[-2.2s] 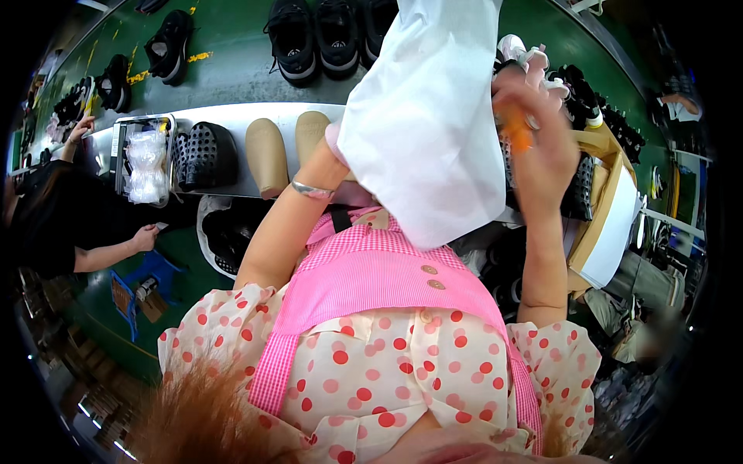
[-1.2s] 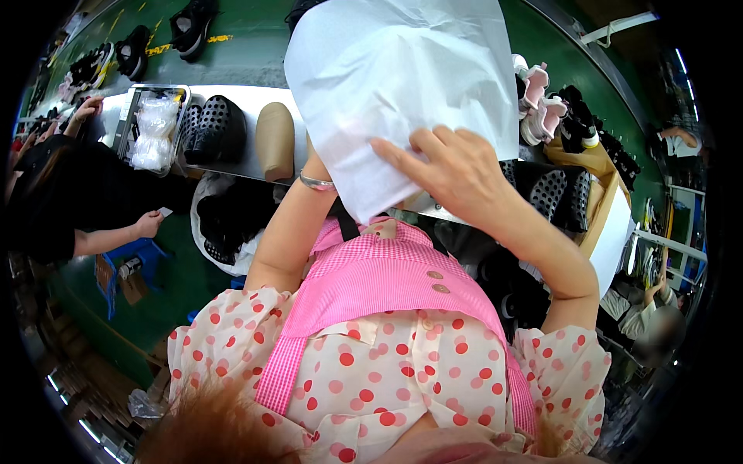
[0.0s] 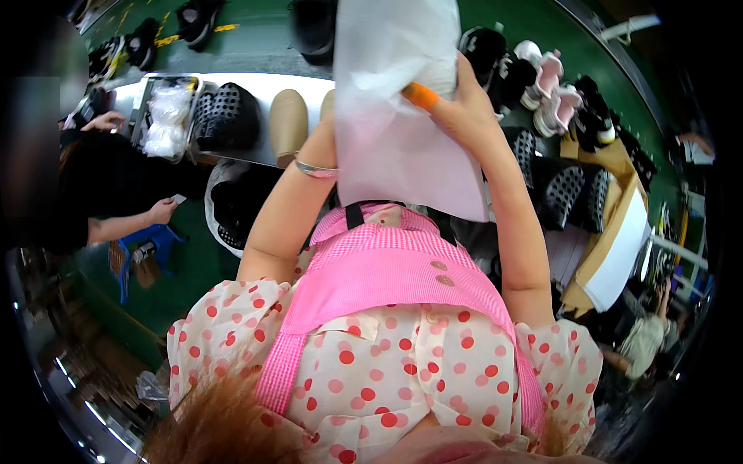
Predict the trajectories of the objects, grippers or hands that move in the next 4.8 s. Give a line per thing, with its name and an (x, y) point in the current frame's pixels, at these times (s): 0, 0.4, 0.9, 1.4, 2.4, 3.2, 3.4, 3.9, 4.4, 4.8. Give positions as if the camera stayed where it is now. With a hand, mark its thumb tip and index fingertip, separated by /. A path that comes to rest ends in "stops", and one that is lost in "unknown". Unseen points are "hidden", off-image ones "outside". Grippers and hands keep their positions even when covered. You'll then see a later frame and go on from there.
white tissue paper sheet: (397, 104) (431, 92) (452, 87) (427, 82) (392, 63) (405, 53) (416, 61) (422, 78) (432, 73) (470, 94)
left hand: (392, 97)/(405, 85) (426, 88)/(438, 78) (338, 38)/(341, 29) (402, 48)/(404, 51) (343, 25)/(368, 21) (347, 14)/(367, 6) (382, 34)/(393, 24) (406, 75)/(416, 54) (414, 81)/(412, 51) (409, 32)/(415, 26)
right hand: (409, 87)/(446, 56) (425, 92)/(470, 60) (450, 87)/(497, 63) (431, 86)/(465, 47) (415, 100)/(445, 69) (460, 103)/(437, 81) (502, 87)/(460, 69) (465, 94)/(444, 87) (489, 90)/(474, 82) (530, 98)/(513, 88)

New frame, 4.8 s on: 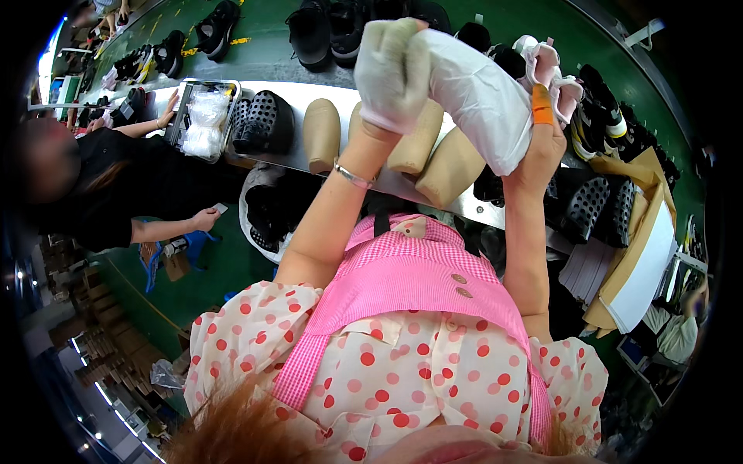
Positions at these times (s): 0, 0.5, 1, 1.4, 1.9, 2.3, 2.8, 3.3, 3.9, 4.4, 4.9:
white tissue paper sheet: (476, 95) (455, 104) (368, 55) (304, 47) (289, 42) (291, 36) (283, 37) (279, 37) hidden hidden (258, 23)
black sneaker: (310, 35) (310, 35) (310, 35) (310, 35) (310, 35) (299, 27) (294, 50) (288, 49) (286, 47) (276, 21) (266, 15)
black sneaker: (347, 32) (347, 32) (347, 32) (347, 32) (347, 32) (347, 32) (347, 32) (347, 32) (347, 32) (347, 32) outside
left hand: (412, 40)/(418, 34) (358, 28)/(386, 41) (336, 44)/(367, 29) (294, 37)/(318, 40) (281, 32)/(301, 39) (291, 26)/(283, 6) (281, 26)/(279, 22) (280, 40)/(272, 27) (281, 40)/(267, 26) (292, 23)/(277, 23) (319, 27)/(290, 27)
right hand: (538, 97)/(521, 88) (519, 95)/(501, 91) (416, 57)/(397, 54) (318, 77)/(343, 51) (297, 62)/(320, 45) (309, 40)/(330, 38) (288, 42)/(300, 21) (285, 36)/(291, 30) (280, 33)/(281, 34) (418, 63)/(443, 72) (405, 52)/(430, 66)

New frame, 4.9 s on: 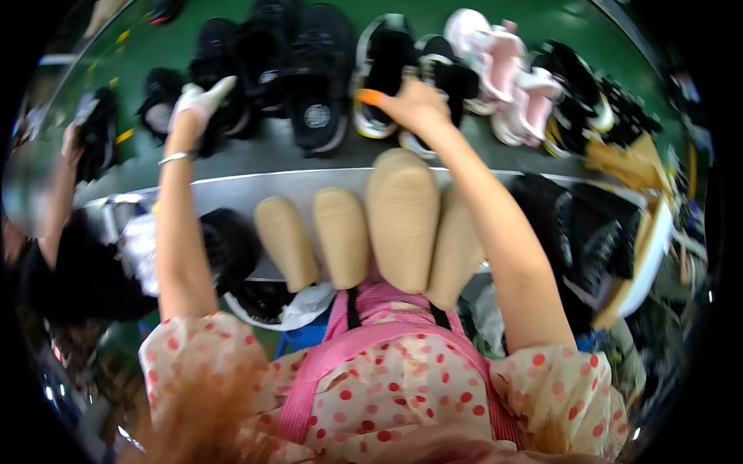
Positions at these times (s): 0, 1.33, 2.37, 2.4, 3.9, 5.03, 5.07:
black sneaker: (221, 72) (174, 89) (174, 89) (174, 89) (174, 89) (184, 86) (184, 85)
pair of black sneakers with gray and red soles: (297, 72) (287, 89) (269, 89) (269, 90) (272, 97) (255, 69) (254, 68)
left hand: (230, 84)/(195, 93) (256, 25)/(260, 28) (250, 25)/(259, 30) (249, 25)/(258, 30) (238, 22)/(248, 27) (184, 76)/(183, 83) (188, 79)/(185, 87)
right hand: (364, 98)/(399, 102) (283, 32)/(280, 24) (299, 85)/(279, 62) (305, 85)/(280, 63) (268, 41)/(281, 52) (250, 99)/(222, 101) (249, 99)/(222, 101)

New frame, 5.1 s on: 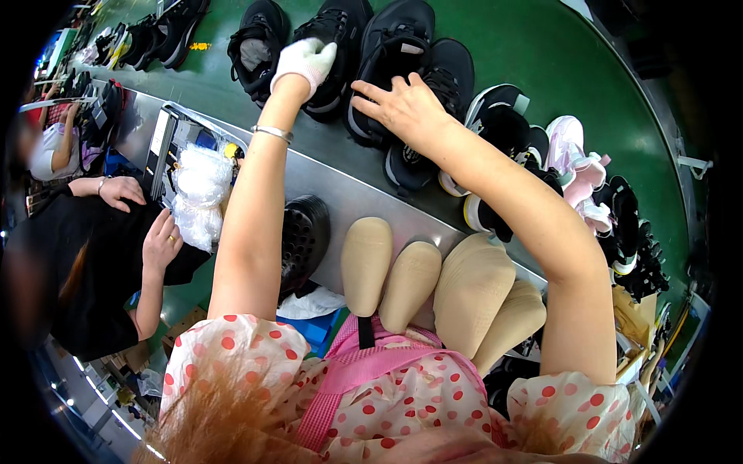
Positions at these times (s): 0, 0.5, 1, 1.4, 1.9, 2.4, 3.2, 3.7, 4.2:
black sneaker: (334, 52) (324, 37) (417, 81) (375, 79) (373, 85) (436, 100) (474, 148) (464, 157) (460, 166)
pair of black sneakers with gray and red soles: (416, 87) (398, 74) (640, 103) (627, 154) hidden hidden hidden hidden hidden
left hand: (334, 46)/(322, 49) (340, 70)/(329, 62) (433, 134)/(419, 129) (382, 129)/(374, 122) (398, 128)/(387, 124) (480, 153)/(475, 146) (484, 149)/(495, 140) (489, 117)/(482, 119) (483, 116)/(475, 110)
right hand: (394, 111)/(365, 94) (456, 60)/(445, 54) (666, 127)/(668, 120) (654, 140)/(657, 139) (584, 226)/(593, 209) (600, 238)/(601, 233) (516, 201)/(523, 179) (502, 137)/(497, 123) (523, 193)/(522, 179)

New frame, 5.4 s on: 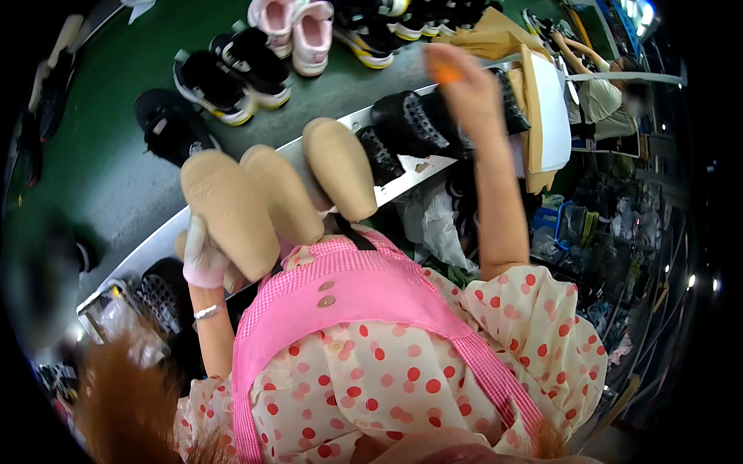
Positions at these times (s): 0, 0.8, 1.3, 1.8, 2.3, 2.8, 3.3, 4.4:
tan cardboard shoe insert: (230, 215) (398, 183) (310, 233) (219, 288) (155, 328) (208, 331) (219, 302) hidden
white tissue paper sheet: (551, 110) (581, 135) (420, 273) (195, 283) (151, 227) (137, 277) (160, 335) (231, 363)
left hand: (199, 217)/(218, 192) (352, 186)/(349, 159) (292, 138)/(290, 125) (194, 213)/(198, 198) (142, 305)/(137, 293) (187, 312)/(177, 293) (196, 278)/(196, 264) (183, 343)/(170, 301)
right hand: (448, 78)/(438, 56) (590, 94)/(591, 92) (264, 330)/(237, 321) (181, 166)/(179, 117) (105, 120)/(115, 92) (105, 229)/(98, 225) (147, 273)/(137, 300) (212, 349)/(163, 272)

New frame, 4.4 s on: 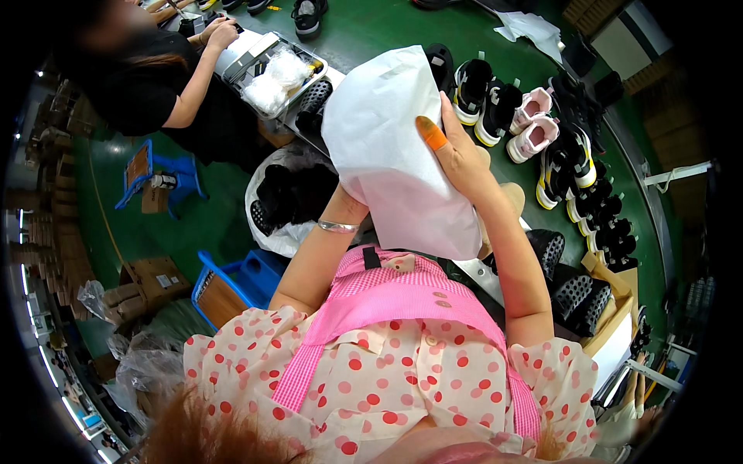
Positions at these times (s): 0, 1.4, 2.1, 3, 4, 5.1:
white tissue paper sheet: (397, 151) (447, 145) (450, 155) (448, 135) (476, 149) (432, 70)
left hand: (375, 115)/(398, 107) (375, 61)/(376, 55) (431, 107)/(445, 107) (422, 89)/(440, 92) (487, 163)/(495, 139) (416, 61)/(433, 79)
right hand: (416, 131)/(442, 97) (456, 136)/(489, 99) (480, 141)/(477, 121) (467, 179)/(474, 148) (513, 165)/(491, 155) (441, 98)/(465, 93)

